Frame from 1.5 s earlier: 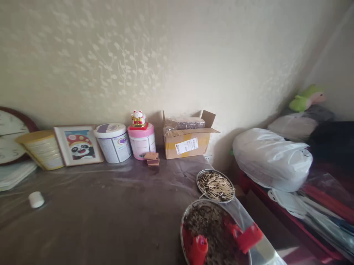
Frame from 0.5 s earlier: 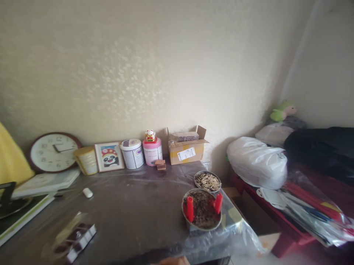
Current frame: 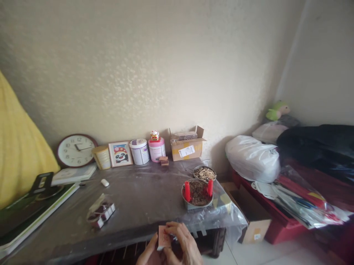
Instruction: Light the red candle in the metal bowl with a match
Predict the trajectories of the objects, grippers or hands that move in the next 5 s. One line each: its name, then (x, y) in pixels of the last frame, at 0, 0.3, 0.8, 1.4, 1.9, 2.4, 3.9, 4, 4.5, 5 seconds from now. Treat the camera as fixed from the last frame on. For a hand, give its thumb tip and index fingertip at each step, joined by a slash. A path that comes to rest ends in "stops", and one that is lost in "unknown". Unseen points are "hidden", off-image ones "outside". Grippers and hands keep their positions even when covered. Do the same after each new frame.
small brown matchbox: (164, 237) (165, 240) (166, 238) (168, 237) (167, 238) (169, 252) (168, 264) (168, 263) (168, 264) (167, 258)
left hand: (159, 234)/(166, 230) (160, 233)/(168, 230) (160, 233)/(169, 226) (162, 235)/(168, 225) (160, 235)/(166, 224) (165, 240)/(174, 239) (168, 245)/(176, 261) (168, 244)/(176, 260) (168, 245)/(176, 262) (165, 245)/(174, 237)
right hand: (168, 248)/(166, 233) (171, 250)/(166, 237) (172, 247)/(165, 235) (175, 247)/(167, 232) (171, 249)/(166, 235) (176, 236)/(173, 240) (180, 251)/(178, 257) (179, 251)/(177, 257) (179, 252)/(179, 259) (182, 243)/(184, 248)

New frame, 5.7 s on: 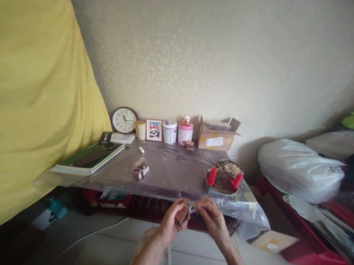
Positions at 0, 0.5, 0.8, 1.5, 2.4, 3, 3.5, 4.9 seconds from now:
small brown matchbox: (183, 213) (181, 211) (181, 210) (184, 209) (189, 208) (190, 207) (189, 197) (181, 209)
wooden match: (194, 205) hidden hidden hidden (196, 203) (195, 205) (204, 193) (227, 171)
left hand: (183, 203)/(188, 201) (180, 203)/(184, 201) (179, 202)/(183, 201) (180, 202)/(185, 201) (186, 206)/(188, 204) (186, 206)/(189, 204) (187, 195)/(190, 196) (177, 206)/(177, 208)
right hand: (199, 207)/(196, 208) (186, 218)/(188, 204) (181, 221)/(187, 202) (187, 215)/(187, 205) (202, 205)/(200, 203) (200, 208)/(197, 207) (210, 203)/(206, 199) (234, 173)/(232, 174)

